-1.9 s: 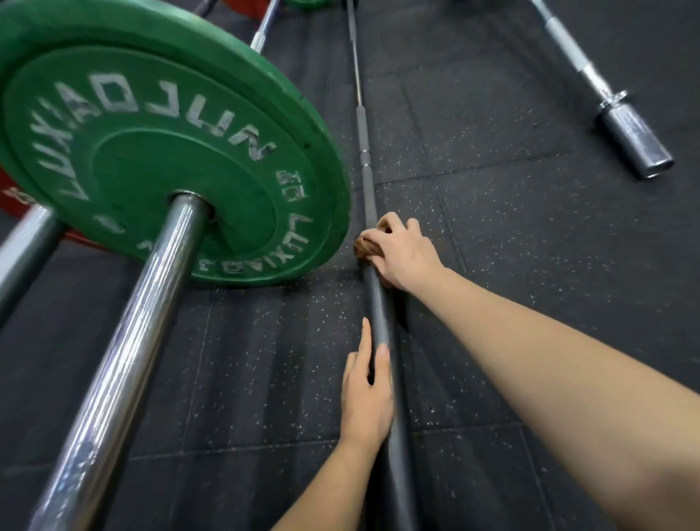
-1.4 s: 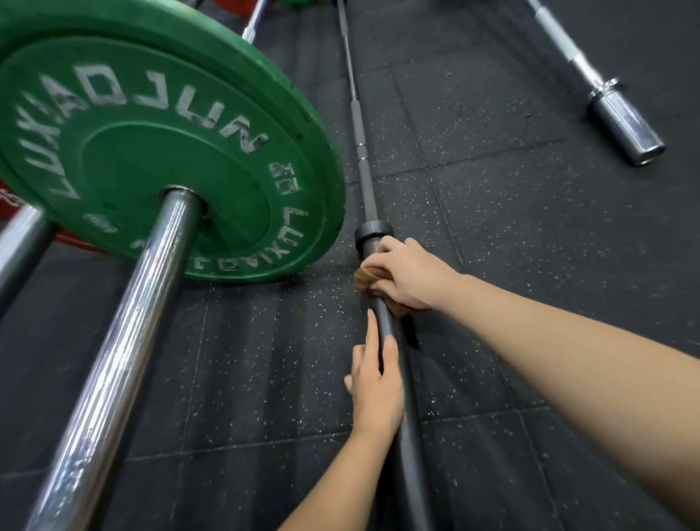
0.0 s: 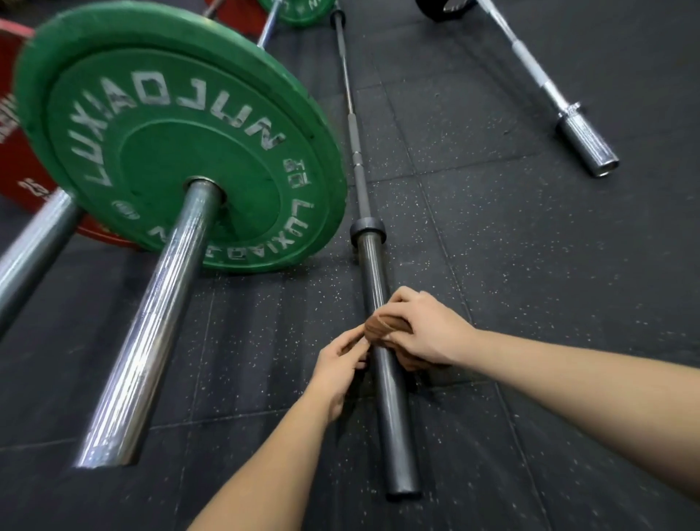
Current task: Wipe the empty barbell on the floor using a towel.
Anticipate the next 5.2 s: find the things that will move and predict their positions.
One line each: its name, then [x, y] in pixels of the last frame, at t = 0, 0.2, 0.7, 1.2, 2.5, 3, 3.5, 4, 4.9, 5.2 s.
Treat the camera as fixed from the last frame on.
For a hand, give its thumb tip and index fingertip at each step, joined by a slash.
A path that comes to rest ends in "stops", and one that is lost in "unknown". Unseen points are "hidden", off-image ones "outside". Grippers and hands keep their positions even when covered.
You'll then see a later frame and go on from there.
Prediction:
brown towel: [392, 334] [380, 292] [395, 354] [395, 390] [410, 511] [426, 497] [462, 311] [384, 268] [358, 252] [359, 298]
empty black barbell: [367, 230] [367, 230] [367, 230] [367, 230] [367, 230] [369, 229] [369, 230] [345, 233] stops
left hand: [369, 341]/[372, 327] [369, 345]/[368, 327] [361, 348]/[368, 327] [361, 336]/[372, 329] [372, 342]/[368, 325] [378, 321]/[366, 317] [403, 320]/[365, 301] [340, 324]/[329, 297] [335, 323]/[331, 295] [332, 323]/[328, 295]
right hand: [386, 336]/[371, 321] [375, 291]/[367, 280] [386, 356]/[373, 338] [392, 395]/[376, 376] [420, 530]/[386, 496] [432, 514]/[403, 475] [450, 304]/[449, 287] [374, 264]/[372, 248] [349, 243]/[349, 233] [348, 296]/[341, 279]

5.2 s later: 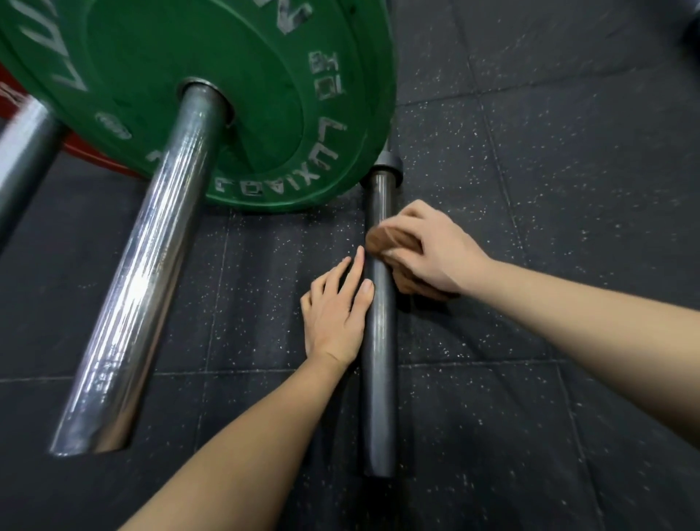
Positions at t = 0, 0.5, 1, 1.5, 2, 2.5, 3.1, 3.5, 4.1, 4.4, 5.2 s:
brown towel: [397, 252] [391, 243] [394, 266] [393, 346] [383, 444] [389, 488] [396, 480] [492, 364] [560, 288] [559, 260] [458, 194]
empty black barbell: [383, 169] [383, 169] [383, 169] [383, 169] [383, 169] [383, 169] [383, 169] [390, 171] [447, 166] [465, 164] [466, 159]
left hand: [363, 281]/[359, 246] [353, 282]/[356, 250] [352, 281]/[355, 252] [353, 281]/[354, 249] [355, 282]/[360, 252] [361, 283]/[364, 254] [368, 281]/[363, 259] [378, 284]/[373, 273] [491, 292]/[447, 256] [511, 298]/[475, 251] [469, 285]/[452, 248]
right hand: [384, 250]/[376, 227] [379, 236]/[378, 221] [382, 258]/[380, 238] [378, 345]/[370, 315] [378, 451]/[360, 412] [387, 498]/[363, 453] [397, 489]/[370, 445] [476, 371]/[469, 335] [541, 280]/[548, 257] [547, 249]/[554, 228] [449, 194]/[441, 177]

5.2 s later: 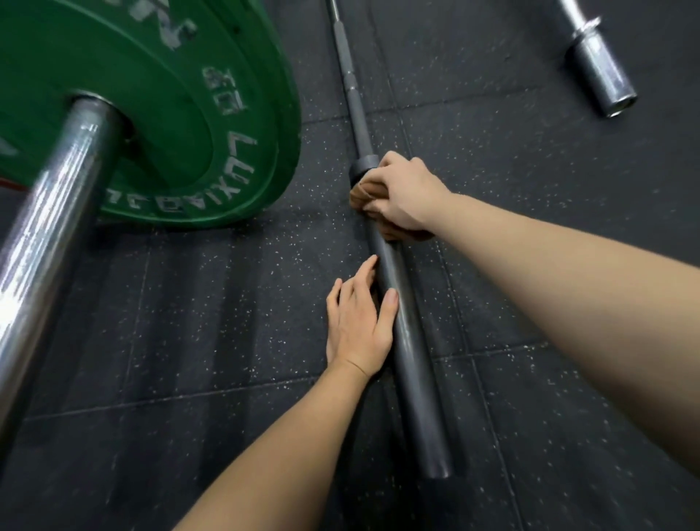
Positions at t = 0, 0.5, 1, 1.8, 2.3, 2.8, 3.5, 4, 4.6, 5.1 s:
brown towel: [375, 204] [370, 191] [390, 240] [389, 239] [409, 278] [399, 243] [416, 288] [428, 322] [427, 364] [499, 426]
left hand: [387, 290]/[372, 256] [386, 288]/[368, 252] [390, 290]/[369, 253] [393, 289]/[371, 253] [372, 286]/[375, 258] [376, 287]/[373, 254] [376, 287]/[374, 254] [377, 286]/[374, 250] [384, 284]/[378, 248] [398, 280]/[389, 246]
right hand: [366, 204]/[359, 188] [359, 186]/[355, 174] [374, 239]/[366, 226] [374, 235]/[369, 222] [392, 275]/[385, 256] [383, 240]/[380, 224] [399, 283]/[393, 260] [413, 316]/[406, 290] [417, 370]/[415, 336] [498, 451]/[475, 402]

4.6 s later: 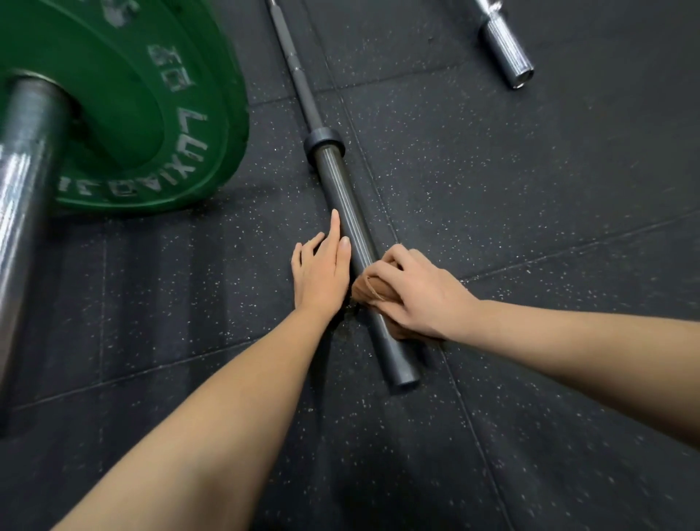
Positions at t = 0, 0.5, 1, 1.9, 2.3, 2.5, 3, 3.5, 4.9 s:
brown towel: [381, 298] [439, 332] [446, 184] [382, 179] [367, 160] [388, 180] [402, 217] [408, 250] [451, 389]
empty black barbell: [324, 143] [324, 143] [359, 133] [352, 120] stops
left hand: [340, 240]/[331, 211] [351, 235]/[340, 207] [421, 219]/[365, 181] [375, 218]/[364, 190] [377, 219]/[353, 209] [378, 220]/[354, 208] [374, 220]/[364, 190] [376, 215]/[361, 193] [404, 240]/[339, 199]
right hand: [373, 302]/[369, 278] [440, 350]/[420, 317] [430, 177]/[434, 163] [372, 180]/[363, 168] [359, 155]/[353, 149] [379, 178]/[372, 163] [390, 214]/[382, 199] [392, 246]/[386, 228] [448, 408]/[432, 375]

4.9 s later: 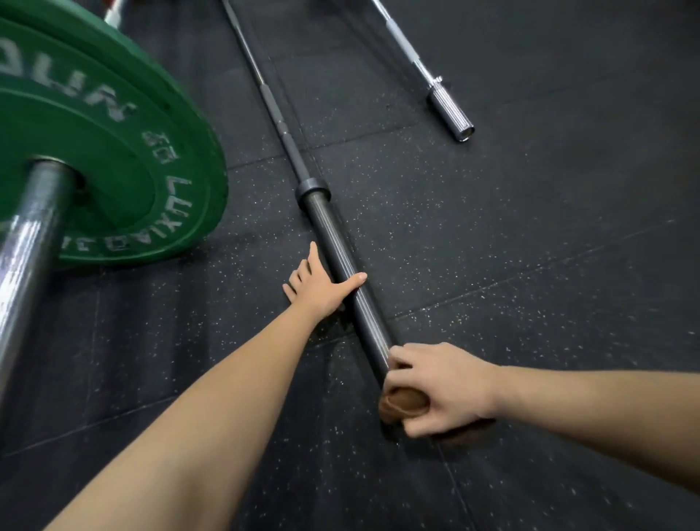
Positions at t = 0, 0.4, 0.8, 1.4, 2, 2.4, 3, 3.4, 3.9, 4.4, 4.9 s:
brown towel: [408, 405] [350, 253] [167, 183] [98, 210] [37, 173] [11, 167] [19, 205] [15, 263] [14, 263] outside outside
barbell with green plates: [54, 175] [54, 175] [54, 175] [54, 175] [39, 170] [30, 159] [38, 169] [44, 171] [38, 171] [20, 170] [22, 172]
left hand: [366, 274]/[309, 242] [302, 273]/[258, 238] [88, 212]/[85, 195] [0, 166]/[12, 186] [20, 206]/[8, 198] outside/[42, 235] outside/[54, 230] outside/[56, 244] outside/[44, 260] outside/[14, 264] outside/[12, 276]
right hand: [405, 422]/[391, 394] [331, 241]/[341, 230] [143, 158]/[163, 143] [64, 181]/[75, 169] [6, 152]/[16, 127] [4, 171]/outside outside outside outside outside outside

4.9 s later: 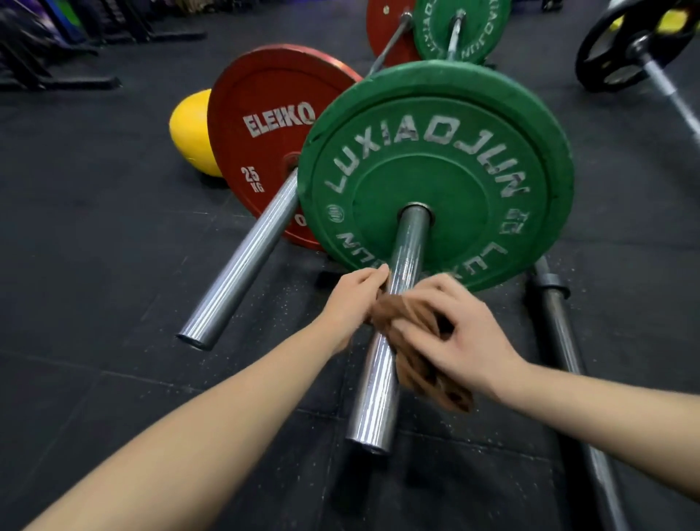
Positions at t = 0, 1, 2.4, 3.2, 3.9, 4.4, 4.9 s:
brown towel: [418, 347] [410, 436] [514, 229] [475, 234] [479, 361] [469, 252] [457, 279]
barbell with green plates: [416, 215] [417, 216] [484, 221] [468, 222] [455, 219] [439, 216] [430, 215]
left hand: [387, 264]/[389, 292] [387, 270]/[398, 296] [495, 275]/[481, 311] [469, 279]/[477, 320] [419, 267]/[446, 309] [434, 248]/[422, 239] [412, 248]/[408, 237]
right hand: [398, 327]/[394, 306] [390, 429]/[382, 390] [498, 213]/[500, 196] [456, 217]/[455, 209] [459, 347]/[462, 320] [476, 230]/[474, 222] [459, 253]/[448, 240]

